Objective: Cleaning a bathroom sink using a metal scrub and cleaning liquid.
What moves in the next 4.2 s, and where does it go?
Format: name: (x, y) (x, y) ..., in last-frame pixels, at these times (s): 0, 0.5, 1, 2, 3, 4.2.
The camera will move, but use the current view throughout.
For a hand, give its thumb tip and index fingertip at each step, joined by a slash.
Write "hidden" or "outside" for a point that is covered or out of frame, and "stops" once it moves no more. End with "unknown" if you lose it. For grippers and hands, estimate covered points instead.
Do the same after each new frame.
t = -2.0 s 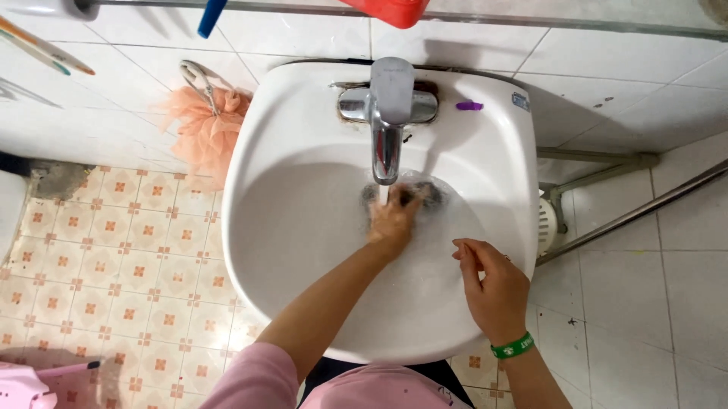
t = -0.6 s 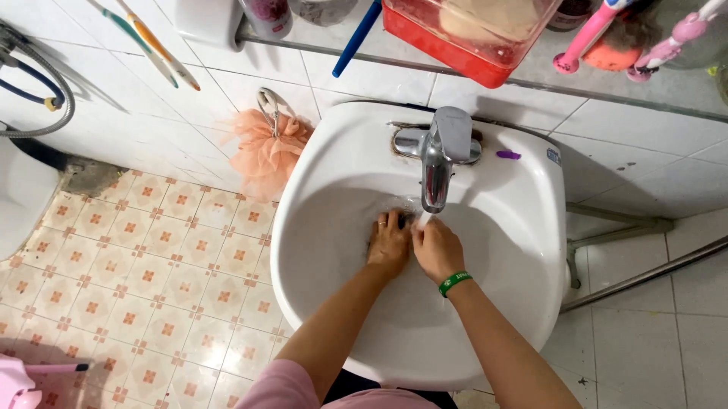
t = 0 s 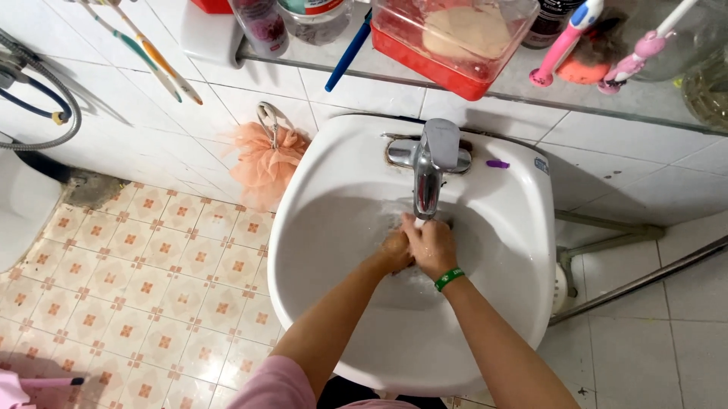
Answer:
steel wool scrubber: (405, 252) (413, 230) (370, 218) (380, 232) (341, 244) (402, 255)
left hand: (423, 246)/(420, 237) (412, 218)/(411, 217) (365, 212)/(363, 205) (391, 247)/(396, 231) (379, 251)/(373, 226) (400, 126)/(430, 107)
right hand: (404, 216)/(408, 226) (463, 199)/(459, 193) (390, 267)/(402, 246) (444, 205)/(458, 183) (454, 246)/(436, 245) (500, 119)/(458, 109)

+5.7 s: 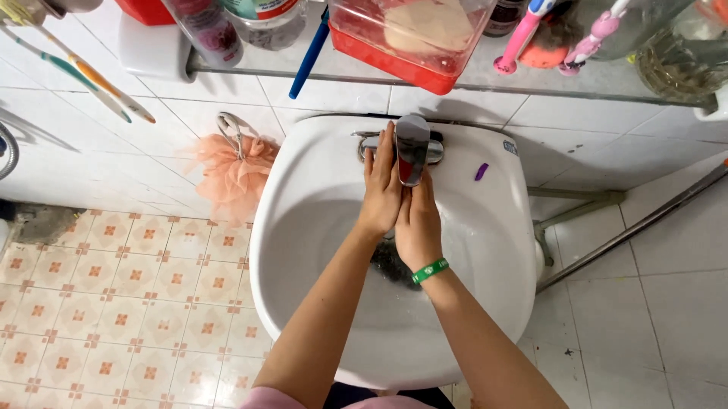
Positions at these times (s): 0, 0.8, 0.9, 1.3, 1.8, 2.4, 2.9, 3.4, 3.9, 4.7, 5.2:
steel wool scrubber: (392, 264) (392, 264) (392, 264) (390, 248) (452, 145) (452, 124) (449, 143) (433, 183) (414, 204) (349, 260) (431, 205)
left hand: (399, 162)/(391, 124) (409, 182)/(384, 144) (415, 176)/(380, 131) (421, 189)/(393, 152) (407, 173)/(390, 129) (408, 168)/(388, 127) (409, 170)/(390, 127) (386, 147)/(385, 123) (385, 148)/(389, 124) (402, 164)/(393, 130) (400, 162)/(395, 130)
right hand: (409, 189)/(418, 157) (415, 222)/(425, 180) (415, 226)/(422, 189) (389, 269)/(392, 250) (431, 158)/(432, 145) (434, 144)/(430, 134) (434, 170)/(430, 149) (429, 188)/(421, 171) (422, 228)/(404, 214) (339, 295)/(344, 258) (411, 232)/(399, 213)

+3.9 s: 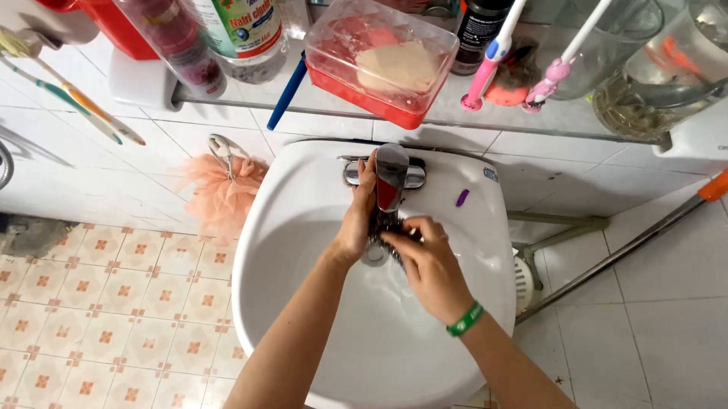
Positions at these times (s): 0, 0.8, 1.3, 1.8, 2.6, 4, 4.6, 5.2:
steel wool scrubber: (392, 231) (335, 282) (417, 228) (432, 204) (473, 213) (451, 181) (432, 171) (446, 186)
small purple hair clip: (462, 198) (462, 198) (462, 198) (462, 198) (475, 193) (430, 250) hidden hidden
left hand: (366, 175)/(373, 151) (385, 190)/(377, 156) (382, 188)/(379, 157) (382, 194)/(374, 160) (461, 209)/(472, 184) (423, 252)/(424, 250) (409, 264)/(400, 269) (375, 245)/(368, 248)
right hand: (404, 253)/(386, 239) (325, 317)/(331, 279) (398, 254)/(388, 235) (429, 248)/(435, 207) (462, 254)/(474, 220) (439, 213)/(457, 186) (422, 202)/(437, 172) (451, 220)/(453, 192)

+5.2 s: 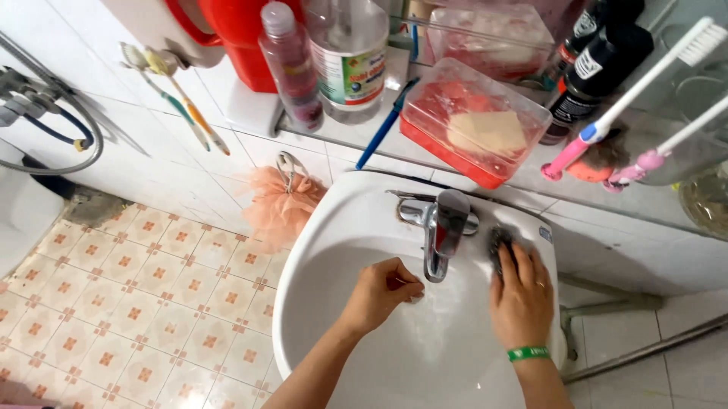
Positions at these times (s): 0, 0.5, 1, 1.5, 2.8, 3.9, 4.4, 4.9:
steel wool scrubber: (500, 244) (491, 242) (492, 231) (495, 230) (500, 229) (433, 215) (432, 159) (409, 175)
red soap box with clear lid: (472, 123) (472, 123) (487, 124) (475, 120) (477, 108) stops
left hand: (419, 285)/(411, 286) (441, 153)/(437, 137) (505, 155)/(496, 105) (522, 148)/(500, 94) (447, 259)/(450, 239) (426, 234)/(422, 210) (428, 236)/(421, 208) (430, 240)/(420, 212)
right hand: (496, 276)/(503, 248) (491, 269)/(496, 244) (489, 259)/(500, 231) (490, 259)/(500, 232) (493, 260)/(499, 235) (456, 237)/(442, 210) (467, 172)/(443, 156) (447, 193)/(422, 181)

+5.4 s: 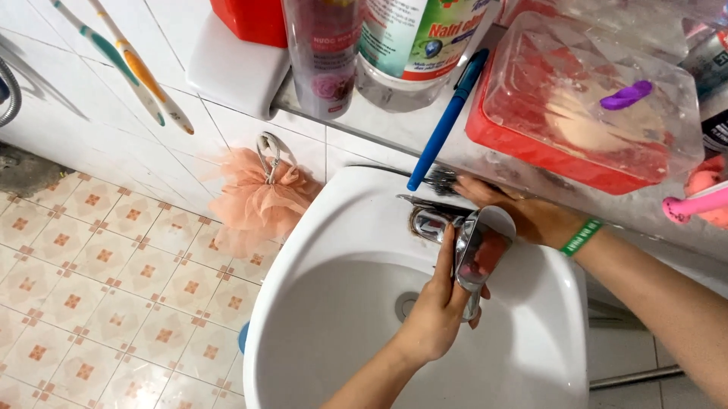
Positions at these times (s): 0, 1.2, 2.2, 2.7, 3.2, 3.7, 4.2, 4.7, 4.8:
steel wool scrubber: (444, 180) (421, 161) (414, 164) (417, 163) (470, 190) (514, 212) (532, 219) (571, 232) (582, 243)
left hand: (467, 273)/(443, 225) (423, 182)/(414, 168) (423, 178)/(416, 173) (420, 179)/(416, 172) (460, 201)/(470, 188) (387, 192)/(388, 184) (434, 250)/(436, 240) (441, 287)/(443, 276) (441, 292)/(442, 281)
right hand: (490, 206)/(458, 181) (523, 196)/(487, 185) (465, 179)/(427, 170) (469, 171)/(429, 164) unknown

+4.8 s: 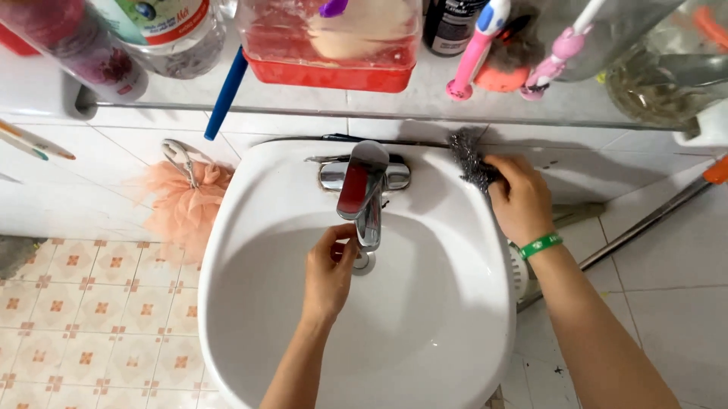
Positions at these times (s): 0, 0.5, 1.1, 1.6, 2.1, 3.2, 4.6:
steel wool scrubber: (472, 159) (456, 175) (386, 270) (380, 259) (421, 175) (430, 236) (263, 143)
left hand: (355, 242)/(359, 232) (387, 254)/(391, 248) (373, 280)/(369, 241) (347, 263)/(345, 249) (360, 265)/(353, 272) (361, 275)/(358, 273) (242, 242)/(248, 235)
right hand: (497, 181)/(486, 160) (463, 208)/(465, 179) (401, 294)/(397, 266) (395, 274)/(399, 251) (444, 197)/(439, 177) (446, 265)/(441, 238) (282, 166)/(272, 138)

